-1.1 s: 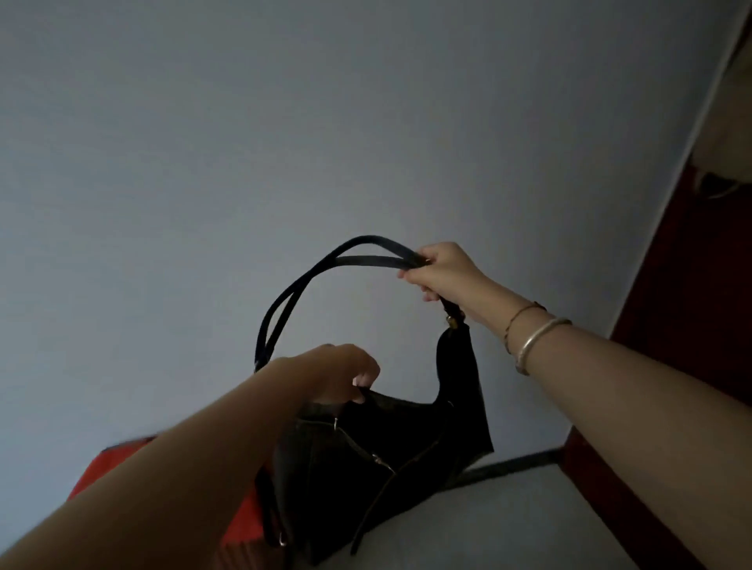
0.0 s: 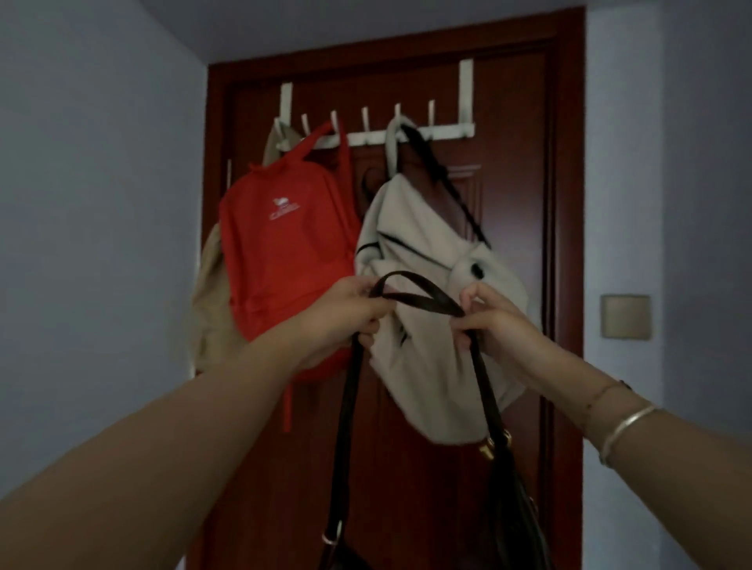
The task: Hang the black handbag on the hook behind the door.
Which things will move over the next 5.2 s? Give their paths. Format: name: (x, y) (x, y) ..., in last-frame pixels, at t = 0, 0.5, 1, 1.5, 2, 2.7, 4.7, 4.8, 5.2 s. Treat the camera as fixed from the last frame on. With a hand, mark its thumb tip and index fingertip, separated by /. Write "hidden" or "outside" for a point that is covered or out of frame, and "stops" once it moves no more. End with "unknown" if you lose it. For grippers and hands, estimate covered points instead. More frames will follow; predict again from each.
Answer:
black leather handbag: (499, 517) (553, 296) (514, 213) (489, 252) (461, 275) stops
off-white backpack with black trim: (432, 323) (432, 323) (432, 323) (432, 323) (432, 323) (368, 253) (358, 220) (352, 221) (352, 237)
left hand: (393, 307)/(396, 299) (451, 142)/(472, 148) (448, 104)/(462, 95) (454, 138)/(458, 130) (384, 207)/(355, 198) (371, 219)/(384, 220) unknown
right hand: (458, 329)/(471, 311) (520, 161)/(499, 155) (488, 111)/(479, 106) (483, 157)/(478, 154) (425, 171)/(425, 174) (421, 191)/(429, 176) (419, 165)/(419, 144) (408, 173)/(410, 149) (416, 180)/(416, 158)

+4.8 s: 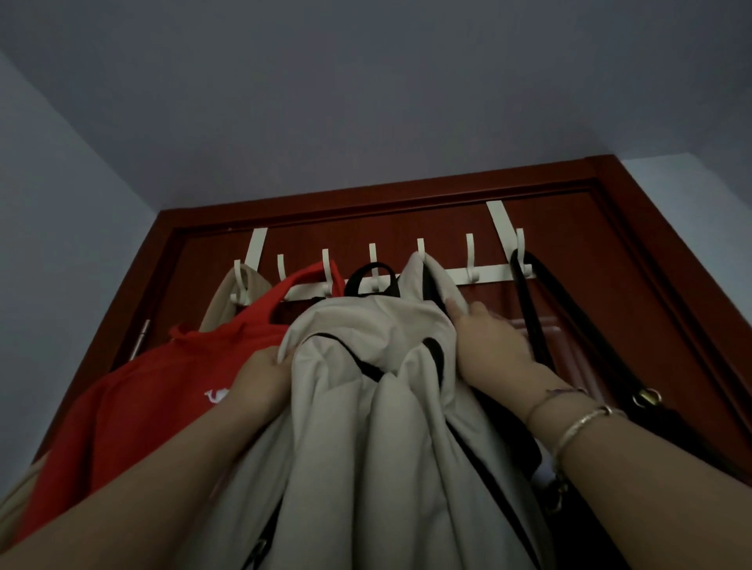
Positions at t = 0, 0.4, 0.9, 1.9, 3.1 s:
off-white backpack with black trim: (370, 435) (369, 477) stops
red Camel backpack: (141, 417) (141, 417) (151, 506) (240, 441) (273, 469)
khaki canvas bag: (233, 300) (233, 300) (233, 300) (233, 300) (92, 491)
left hand: (296, 350)/(300, 363) (301, 360)/(293, 385) (167, 380)/(128, 334) (227, 351)/(239, 333) (123, 376)/(135, 378)
right hand: (456, 331)/(451, 296) (484, 342)/(470, 306) (269, 337)/(273, 317) (343, 312)/(339, 319) (250, 329)/(266, 333)

